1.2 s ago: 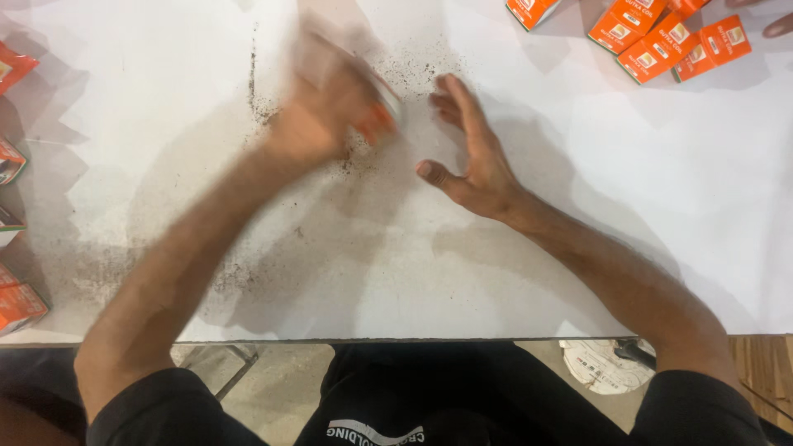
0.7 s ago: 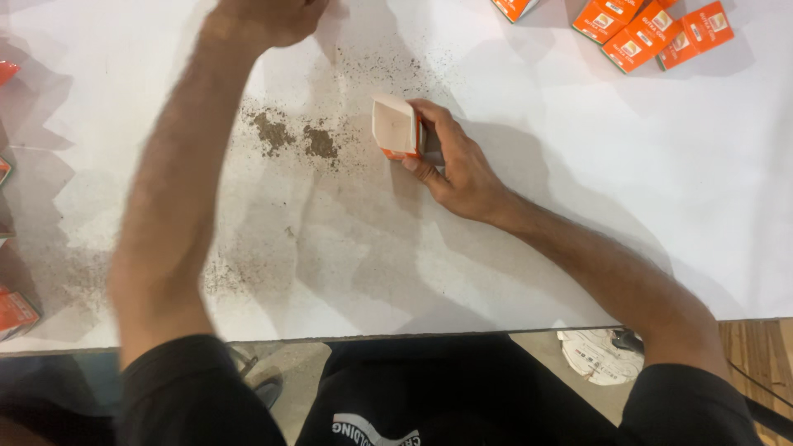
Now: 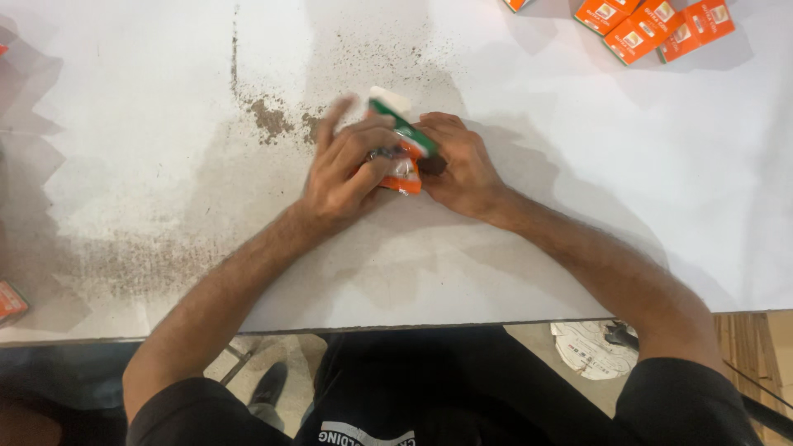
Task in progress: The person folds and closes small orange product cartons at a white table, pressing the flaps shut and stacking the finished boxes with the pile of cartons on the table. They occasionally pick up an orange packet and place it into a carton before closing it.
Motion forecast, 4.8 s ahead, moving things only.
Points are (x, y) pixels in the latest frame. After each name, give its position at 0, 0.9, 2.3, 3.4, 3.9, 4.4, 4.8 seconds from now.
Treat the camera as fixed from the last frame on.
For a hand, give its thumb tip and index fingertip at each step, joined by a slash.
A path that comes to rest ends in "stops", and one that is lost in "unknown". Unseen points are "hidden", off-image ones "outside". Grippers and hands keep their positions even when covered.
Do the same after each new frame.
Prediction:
small orange carton: (403, 142) (384, 141) (388, 149) hidden hidden hidden hidden
orange and green packet: (399, 151) (379, 138) hidden hidden hidden hidden hidden
small orange carton: hidden hidden hidden hidden (351, 65) (400, 125) (397, 134)
orange and green packet: hidden hidden hidden hidden outside outside (345, 122)
left hand: (408, 179)/(387, 172) (386, 154)/(376, 128) (389, 159)/(397, 132) unknown
right hand: (408, 166)/(402, 144) (398, 179)/(395, 125) (398, 171)/(404, 146) (416, 123)/(436, 54) (405, 152)/(421, 68) (396, 154)/(400, 99) (398, 165)/(405, 110)

